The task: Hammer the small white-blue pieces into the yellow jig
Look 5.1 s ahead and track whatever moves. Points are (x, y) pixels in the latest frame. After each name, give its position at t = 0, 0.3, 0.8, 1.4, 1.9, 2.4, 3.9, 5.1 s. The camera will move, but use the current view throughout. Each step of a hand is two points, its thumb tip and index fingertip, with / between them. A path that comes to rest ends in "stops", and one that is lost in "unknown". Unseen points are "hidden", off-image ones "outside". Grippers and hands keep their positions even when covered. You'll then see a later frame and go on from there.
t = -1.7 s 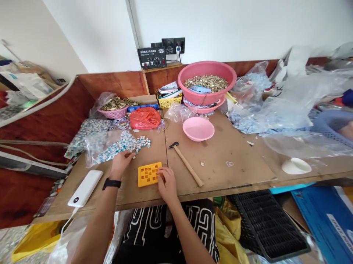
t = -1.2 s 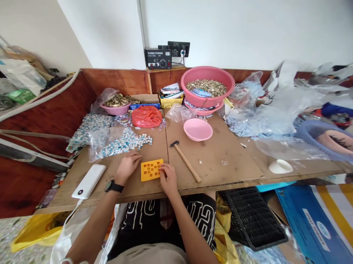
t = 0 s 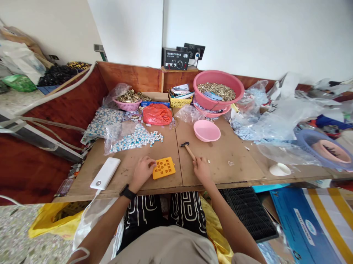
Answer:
wooden-handled hammer: (192, 155) (180, 172) (170, 177) (186, 176) (192, 180) (185, 177) hidden (190, 176)
left hand: (155, 164)/(156, 164) (155, 170)/(153, 160) (156, 175)/(154, 168) (153, 145)/(153, 146) (162, 164)/(162, 166) (163, 164)/(162, 168) (154, 142)/(155, 142) (166, 164)/(167, 165)
right hand: (195, 162)/(194, 161) (184, 177)/(183, 182) (174, 183)/(171, 185) (190, 185)/(187, 194) (196, 189)/(191, 195) (189, 185)/(186, 190) unknown

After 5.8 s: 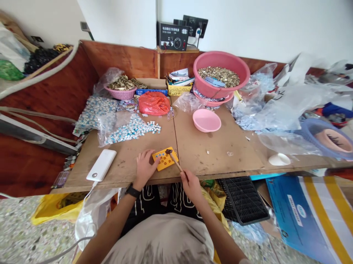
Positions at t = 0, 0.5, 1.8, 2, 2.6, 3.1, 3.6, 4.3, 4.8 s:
wooden-handled hammer: (178, 165) (188, 161) (187, 161) (188, 161) (178, 162) (187, 156) (185, 159) (182, 162) (172, 170)
yellow plastic jig: (165, 158) (164, 157) (168, 158) (169, 158) (163, 159) (162, 159) (162, 159) (147, 158) (150, 157)
left hand: (157, 157)/(155, 152) (158, 132)/(158, 131) (167, 151)/(168, 149) (166, 151)/(168, 150) (155, 153)/(155, 149) (157, 132)/(157, 131) (159, 143)/(156, 136) (145, 148)/(149, 147) (156, 146)/(154, 153)
right hand: (181, 173)/(179, 176) (189, 167)/(184, 172) (190, 169)/(183, 173) (190, 168)/(183, 172) (181, 168)/(181, 172) (188, 161)/(184, 167) unknown

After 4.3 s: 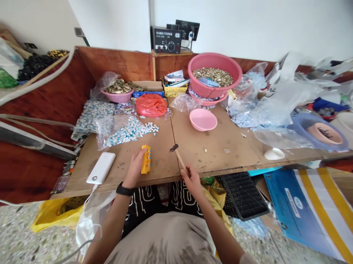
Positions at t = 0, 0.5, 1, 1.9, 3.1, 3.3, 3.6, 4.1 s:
wooden-handled hammer: (181, 161) (171, 170) (167, 171) (170, 164) (170, 162) (172, 158) (170, 156) (169, 159)
left hand: (145, 149)/(148, 148) (155, 146)/(154, 154) (155, 147)/(154, 153) (153, 146)/(152, 154) (151, 147)/(151, 155) stops
right hand: (181, 170)/(182, 170) (175, 177)/(172, 175) (172, 177)/(170, 177) (173, 170)/(172, 169) (172, 166)/(172, 166) (173, 163)/(173, 162) (171, 162)/(170, 160) (170, 163)/(169, 163)

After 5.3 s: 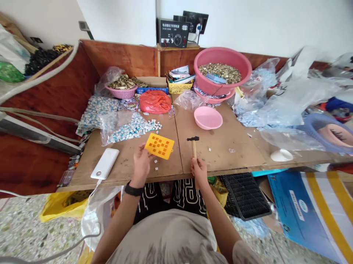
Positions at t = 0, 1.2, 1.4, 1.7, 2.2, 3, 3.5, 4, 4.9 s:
wooden-handled hammer: hidden hidden (200, 155) (193, 150) (193, 152) (193, 152) (195, 155) (196, 159) (184, 154)
yellow plastic jig: (159, 146) (178, 156) (178, 156) (178, 156) (178, 156) (178, 156) (177, 156) (176, 153) (175, 154)
left hand: (147, 148)/(144, 145) (148, 160)/(149, 159) (150, 167)/(151, 166) (158, 170)/(158, 170) (158, 170)/(155, 166) (163, 158)/(165, 157) (170, 152)/(170, 154) (171, 148)/(173, 148) (154, 165)/(153, 162)

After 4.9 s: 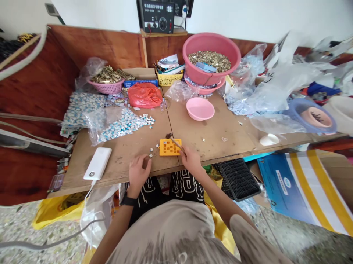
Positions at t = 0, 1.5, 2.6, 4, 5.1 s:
wooden-handled hammer: (179, 147) (189, 152) (186, 151) (188, 155) (191, 157)
left hand: (149, 160)/(148, 157) (168, 142)/(170, 142) (154, 146)/(152, 140) (156, 154)/(153, 153) (171, 148)/(172, 151)
right hand: (181, 152)/(180, 149) (188, 157)/(187, 156) (186, 157)/(184, 154) (188, 161)/(187, 159) (192, 163)/(190, 160)

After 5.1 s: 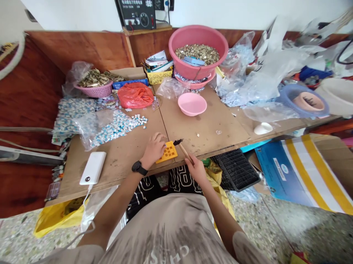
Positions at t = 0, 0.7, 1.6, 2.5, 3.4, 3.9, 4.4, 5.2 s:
wooden-handled hammer: (185, 153) (178, 152) (185, 153) (175, 159) (191, 148) (192, 148) (192, 149) (176, 152)
left hand: (165, 147)/(165, 149) (144, 150)/(145, 149) (156, 153)/(156, 153) (163, 162)/(157, 151) (143, 128)/(143, 128) (161, 146)/(163, 146) (162, 148)/(164, 149) (144, 143)/(142, 140)
right hand: (186, 159)/(185, 156) (181, 159)/(180, 156) (185, 158)/(184, 157) (178, 167)/(176, 166) (188, 150)/(189, 153) (189, 150)/(189, 152) (189, 150)/(191, 154) (179, 160)/(178, 161)

